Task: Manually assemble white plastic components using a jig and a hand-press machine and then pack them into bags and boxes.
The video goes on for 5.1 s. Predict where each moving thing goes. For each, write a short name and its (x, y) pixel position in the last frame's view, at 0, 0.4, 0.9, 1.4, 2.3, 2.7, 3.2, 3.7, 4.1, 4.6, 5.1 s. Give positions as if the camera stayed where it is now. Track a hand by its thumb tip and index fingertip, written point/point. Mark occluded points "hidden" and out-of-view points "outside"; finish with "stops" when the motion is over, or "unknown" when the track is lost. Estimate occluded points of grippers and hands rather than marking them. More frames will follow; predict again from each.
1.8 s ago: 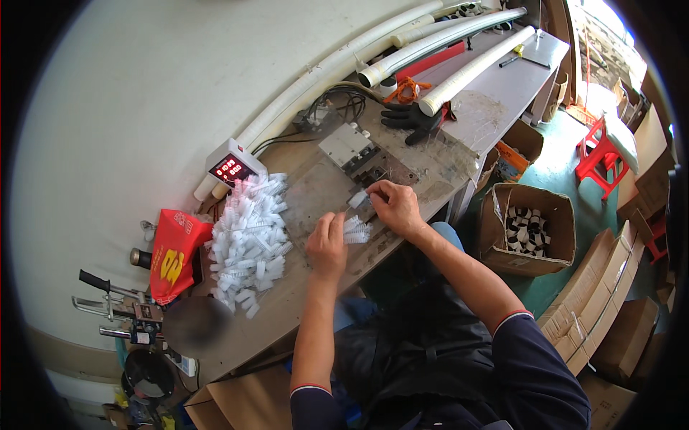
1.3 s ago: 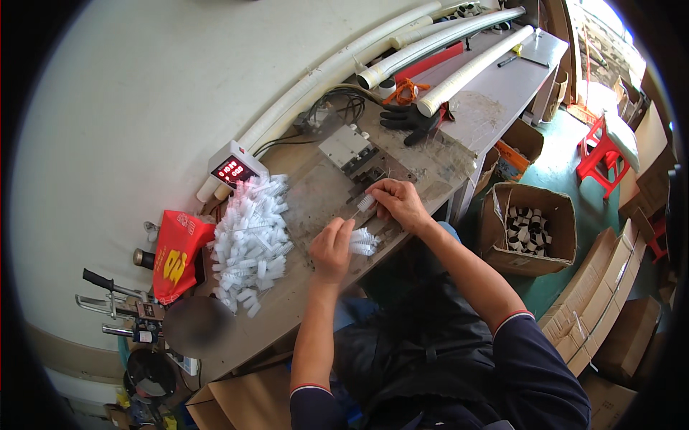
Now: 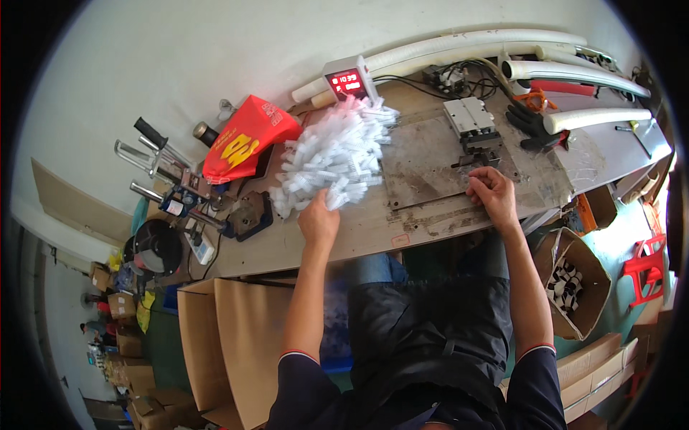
bunch of small white brushes: (337, 197) (328, 190) (406, 188) (401, 159) (430, 165) (439, 171) (458, 172) (455, 205) (461, 205) (459, 197) (326, 221)
small white wire-stem brush: hidden hidden (431, 173) (479, 169) (480, 162) (477, 162) (476, 162) (471, 170) (477, 179) (475, 178) hidden
left hand: (330, 204)/(326, 192) (328, 191)/(321, 182) (429, 188)/(427, 191) (418, 159)/(413, 159) (436, 162)/(429, 158) (441, 169)/(436, 163) (445, 178)/(449, 162) (442, 191)/(452, 180) (448, 194)/(459, 184) (447, 205)/(450, 189) (315, 232)/(314, 218)
right hand: (472, 179)/(470, 175) (471, 179)/(469, 177) (433, 196)/(433, 196) (484, 187)/(485, 189) (487, 171)/(491, 180) (483, 170)/(487, 179) (481, 168)/(485, 179) (483, 170)/(479, 167) (485, 174)/(481, 170) (490, 171)/(484, 170) (482, 174)/(479, 173)

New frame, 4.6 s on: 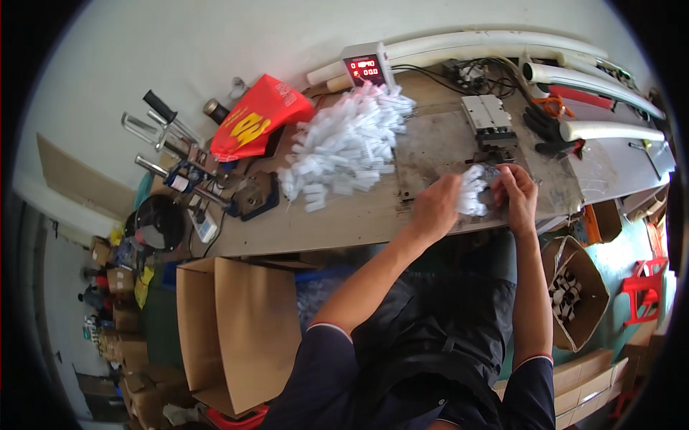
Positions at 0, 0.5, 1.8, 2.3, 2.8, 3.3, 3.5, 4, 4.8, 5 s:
bunch of small white brushes: (470, 193) (334, 207) (438, 153) (438, 156) (438, 158) (467, 161) (473, 165) (466, 180) (472, 196) (473, 195)
left hand: (458, 200)/(463, 185) (321, 218)/(322, 203) (437, 154)/(435, 145) (437, 156)/(435, 147) (437, 157)/(436, 149) (457, 165)/(459, 153) (460, 166)/(464, 156) (447, 180)/(463, 163) (459, 187)/(470, 174) (463, 189)/(474, 174)
right hand: (504, 170)/(497, 168) (496, 172)/(492, 171) (499, 185)/(500, 185) (500, 182)/(501, 184) (498, 176)/(501, 182) (493, 176)/(499, 181) (492, 175)/(497, 181) (495, 174)/(498, 170) (492, 182)/(489, 172) (493, 184)/(488, 172)

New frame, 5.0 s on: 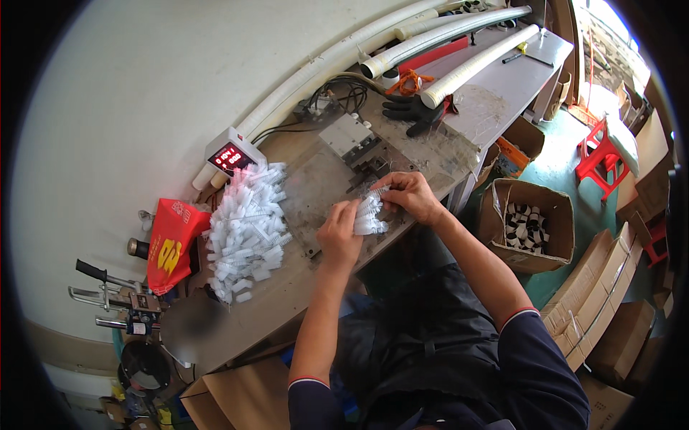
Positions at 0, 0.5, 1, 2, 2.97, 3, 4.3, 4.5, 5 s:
black-grip press lever handle: (91, 270) (91, 270) (91, 270) (91, 270) hidden hidden (120, 274) (121, 265) (176, 272)
small white wire-stem brush: (378, 192) (373, 197) (377, 197) (280, 320) (208, 325) (208, 325) (202, 315) stops
left hand: (358, 216)/(359, 200) (357, 221)/(354, 204) (354, 227)/(352, 210) (263, 344)/(255, 336) (211, 329)/(206, 326) (211, 329)/(206, 326) (204, 319)/(209, 319) stops
right hand: (382, 196)/(373, 188) (383, 192)/(379, 190) (389, 187)/(388, 187) (284, 304)/(284, 304) (199, 301)/(196, 290) (199, 302)/(196, 291) (66, 278)/(68, 250) (84, 263)/(92, 256) (195, 266)/(195, 255)

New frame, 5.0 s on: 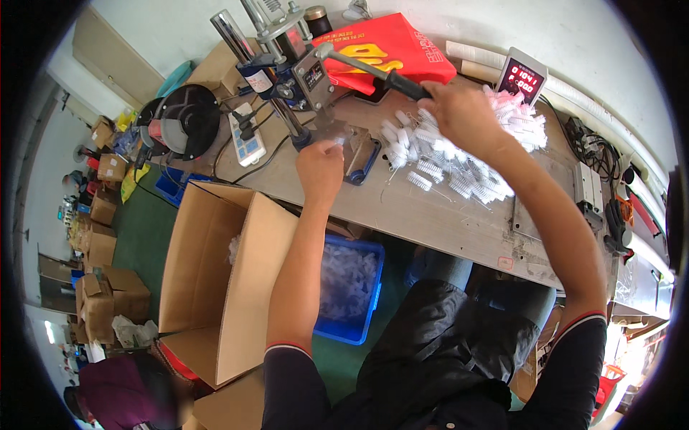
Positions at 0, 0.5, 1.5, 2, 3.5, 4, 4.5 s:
black-grip press lever handle: (407, 86) (395, 99) outside stops
small white wire-stem brush: (337, 142) (333, 145) (272, 172) hidden hidden hidden hidden
left hand: (339, 146)/(335, 146) (334, 148)/(334, 150) (274, 182)/(270, 179) (240, 241)/(235, 240) (398, 291)/(395, 295) (526, 234)/(520, 235) (547, 207)/(538, 208)
right hand: (423, 105)/(429, 96) (408, 116)/(416, 111) (439, 132)/(444, 109) (422, 151)/(417, 139) (560, 259)/(559, 261) (572, 256)/(572, 258) (573, 257)/(572, 260)

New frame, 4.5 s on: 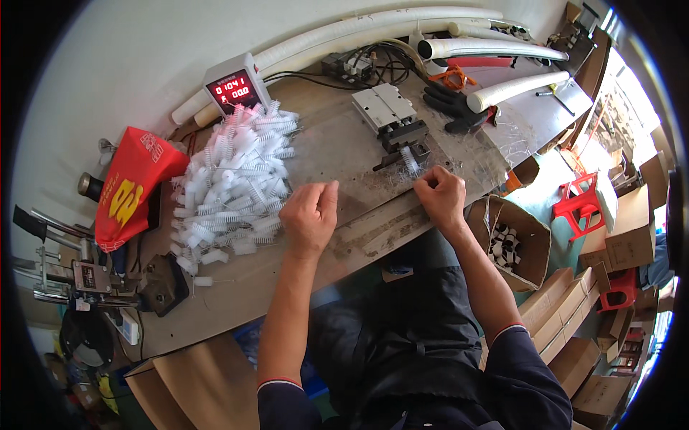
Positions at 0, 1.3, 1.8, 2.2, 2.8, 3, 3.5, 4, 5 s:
small white wire-stem brush: (410, 162) (398, 160) (399, 175) (398, 177) (405, 175) (343, 194) (183, 313) (175, 326) (157, 288)
left hand: (334, 183)/(327, 192) (380, 173)/(376, 168) (373, 191)/(379, 182) (374, 192)/(380, 185) (396, 192)/(392, 184) (340, 213)/(338, 209) (192, 323)/(187, 316) (180, 333)/(177, 326) (164, 294)/(159, 286)
right hand: (421, 183)/(424, 184) (410, 175)/(416, 183) (412, 180)/(410, 165) (414, 176)/(410, 181) (411, 173)/(412, 185) (351, 190)/(361, 201) (252, 245)/(232, 240) (154, 185)/(144, 176) unknown

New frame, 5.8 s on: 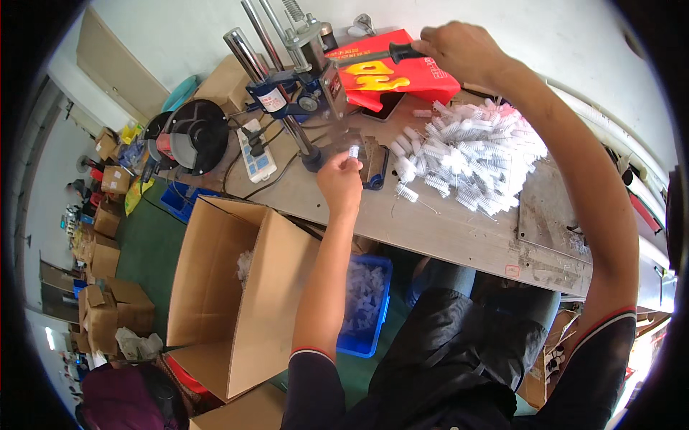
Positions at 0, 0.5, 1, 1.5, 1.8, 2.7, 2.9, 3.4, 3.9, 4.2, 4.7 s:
black-grip press lever handle: (405, 51) (410, 69) (403, 96) (408, 86) (409, 95) (422, 80) outside stops
small white wire-stem brush: (353, 153) (352, 153) (349, 154) (350, 153) (352, 154) (342, 153) (364, 169) (435, 192) hidden hidden hidden
small white wire-stem brush: hidden hidden hidden hidden hidden hidden hidden (453, 205) (484, 223) (543, 238) (577, 242)
left hand: (355, 160)/(356, 156) (350, 159)/(351, 155) (349, 160)/(347, 155) (349, 159)/(344, 152) (352, 159)/(348, 154) (340, 161)/(340, 158) (360, 181)/(359, 173) (435, 201)/(431, 189) (422, 195)/(420, 184) (420, 196)/(420, 182) (475, 207)/(476, 190)
right hand: (417, 42)/(433, 41) (418, 69)/(437, 72) (411, 101)/(425, 105) (417, 93)/(431, 94) (411, 103)/(426, 108) (422, 91)/(428, 83) (502, 122)/(510, 107) (478, 226)/(485, 223) (500, 244)/(502, 243) (547, 258)/(549, 259) (572, 261)/(572, 265)

